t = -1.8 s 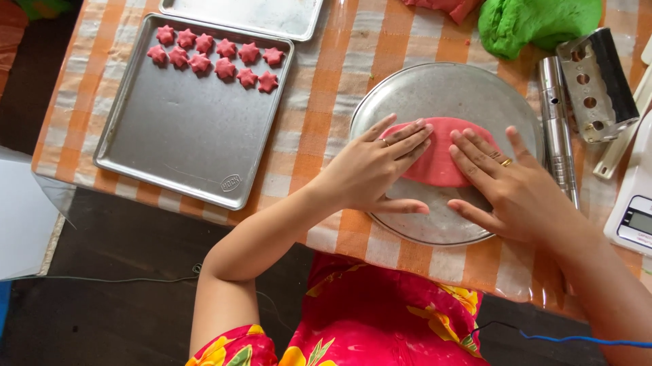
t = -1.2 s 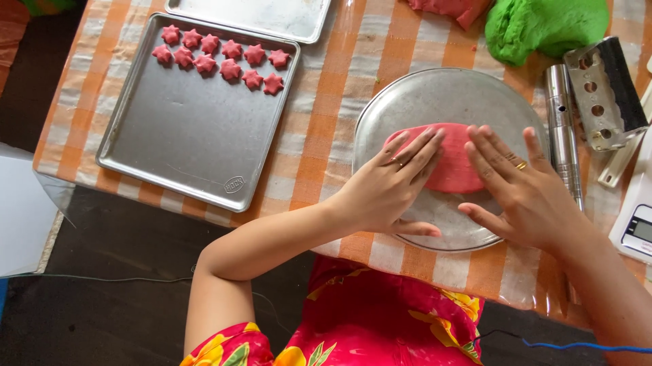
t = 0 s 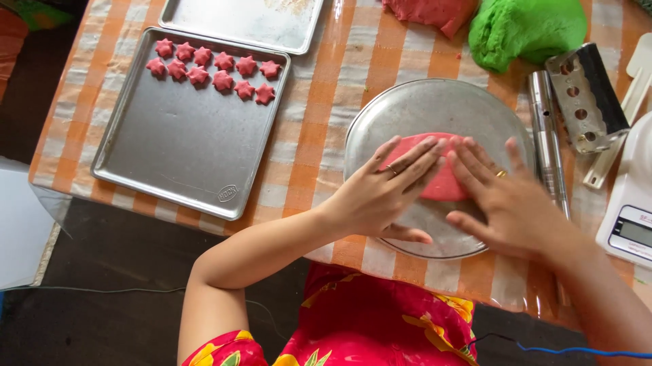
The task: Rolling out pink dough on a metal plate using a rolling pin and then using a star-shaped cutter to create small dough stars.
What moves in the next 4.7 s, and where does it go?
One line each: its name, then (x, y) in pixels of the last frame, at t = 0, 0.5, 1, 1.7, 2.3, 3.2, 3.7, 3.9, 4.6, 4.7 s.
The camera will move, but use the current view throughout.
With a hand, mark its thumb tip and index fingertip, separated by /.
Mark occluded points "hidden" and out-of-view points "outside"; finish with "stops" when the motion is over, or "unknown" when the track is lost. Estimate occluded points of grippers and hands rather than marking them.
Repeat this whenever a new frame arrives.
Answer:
left hand: (436, 245)/(445, 157) (431, 228)/(435, 154) (439, 217)/(442, 144) (440, 218)/(444, 144) (440, 225)/(443, 147) (442, 227)/(449, 149) (437, 252)/(455, 177) (437, 256)/(456, 184) (435, 250)/(450, 177) (436, 250)/(447, 174)
right hand: (448, 220)/(447, 151) (466, 198)/(474, 135) (450, 201)/(459, 133) (446, 210)/(456, 141) (447, 214)/(456, 145) (443, 221)/(453, 149) (449, 214)/(464, 140) (452, 213)/(461, 143) (447, 217)/(458, 147) (443, 222)/(453, 150)

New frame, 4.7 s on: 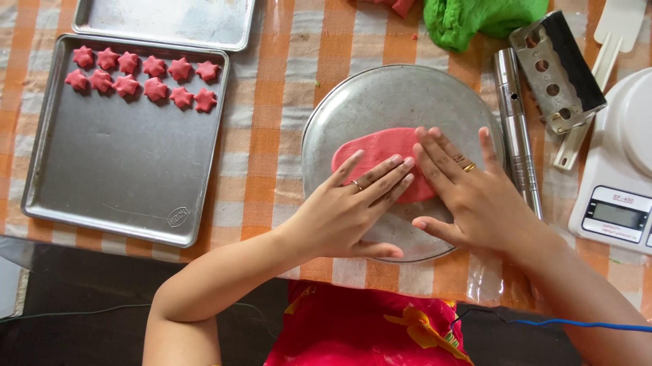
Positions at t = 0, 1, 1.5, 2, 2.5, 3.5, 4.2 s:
left hand: (405, 257)/(411, 174) (397, 223)/(400, 152) (395, 216)/(396, 144) (399, 218)/(400, 143) (411, 217)/(409, 137) (394, 237)/(400, 171) (379, 184)/(381, 151)
right hand: (412, 224)/(415, 146) (416, 216)/(418, 142) (417, 220)/(415, 147) (418, 214)/(421, 138) (415, 214)/(421, 135) (420, 220)/(417, 147) (417, 228)/(414, 149)

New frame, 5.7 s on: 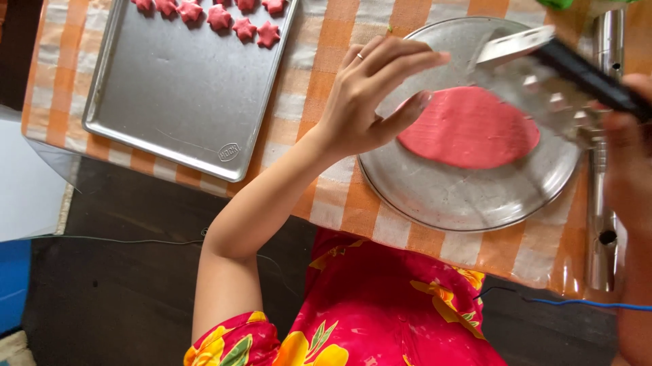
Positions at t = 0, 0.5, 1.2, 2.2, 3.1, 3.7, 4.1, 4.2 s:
metal multi-hole cutter with black handle: (548, 83) (498, 116) (486, 122) (480, 122) (477, 121) (479, 121) (497, 128) (496, 131)
left hand: (427, 90)/(443, 63) (438, 107)/(428, 92) (428, 107)/(419, 100) (425, 106)/(414, 99) (435, 109)/(428, 95) (440, 110)/(431, 109) (567, 91)/(549, 63) (606, 77)/(595, 50)
right hand: (614, 110)/(611, 92) (557, 131)/(575, 99) (550, 132)/(567, 109) (543, 133)/(559, 111) (566, 122)/(558, 116) (579, 119)/(549, 122) (578, 124)/(552, 126) (578, 127)/(554, 125)

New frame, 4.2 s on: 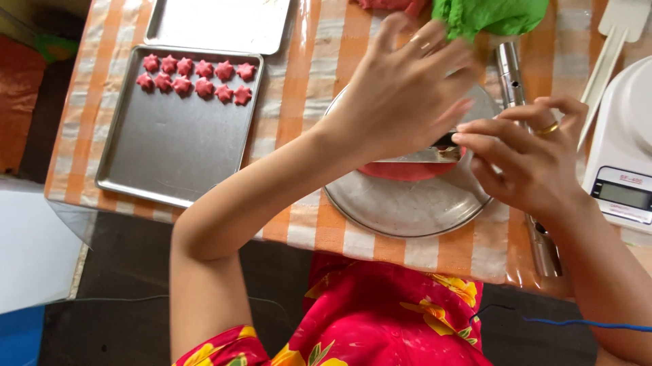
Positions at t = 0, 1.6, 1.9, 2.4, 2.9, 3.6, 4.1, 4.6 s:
metal multi-hole cutter with black handle: (420, 146) (416, 146) (416, 146) (400, 146) (402, 141) (406, 132) stops
left hand: (476, 96)/(460, 79) (475, 99)/(458, 37) (433, 106)/(418, 48) (417, 97)/(415, 102) (401, 88)/(418, 66) (406, 79)/(410, 78) unknown
right hand: (480, 135)/(459, 136) (548, 113)/(577, 74) (531, 126)/(554, 90) (408, 115)/(420, 94) (415, 99)/(423, 90) (432, 98)/(429, 89) (437, 101)/(429, 81) (440, 100)/(423, 78)

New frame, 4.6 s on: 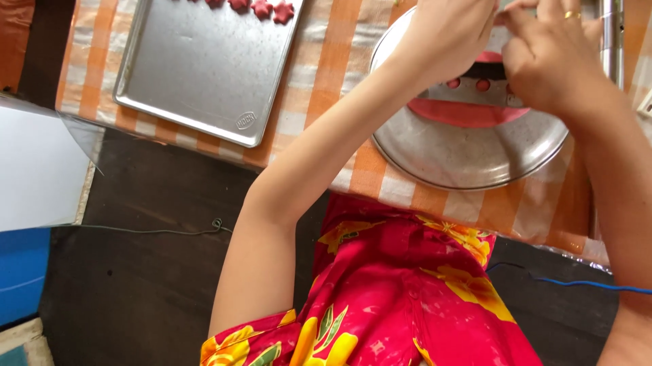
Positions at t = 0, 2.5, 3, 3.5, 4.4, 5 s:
flattened oval of pink dough: (469, 94) (469, 94) (469, 94) (469, 94) (455, 97) (452, 97)
right hand: (516, 44)/(497, 17) (519, 41)/(513, 5) (513, 18)/outside (407, 10)/outside (423, 15)/(412, 9) (427, 19)/(413, 14)

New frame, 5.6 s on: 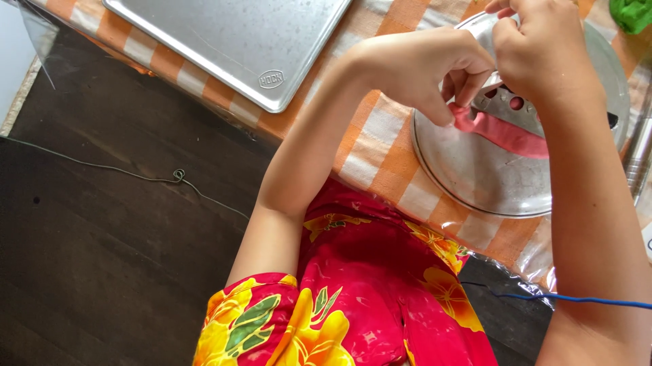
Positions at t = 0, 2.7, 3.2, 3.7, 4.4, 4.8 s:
metal multi-hole cutter with black handle: (532, 106) (552, 112) (556, 111) (551, 107) stops
flattened oval of pink dough: (509, 127) (527, 126) (527, 126) (527, 126) (495, 130) (520, 150)
left hand: (446, 118)/(453, 105) (562, 102)/(586, 92) (561, 99)/(589, 91) (561, 97)/(581, 90) (552, 102)/(573, 86) (551, 97)/(575, 85)
right hand: (511, 26)/(495, 16) outside outside outside (502, 149)/(501, 129) (525, 177)/(521, 172)

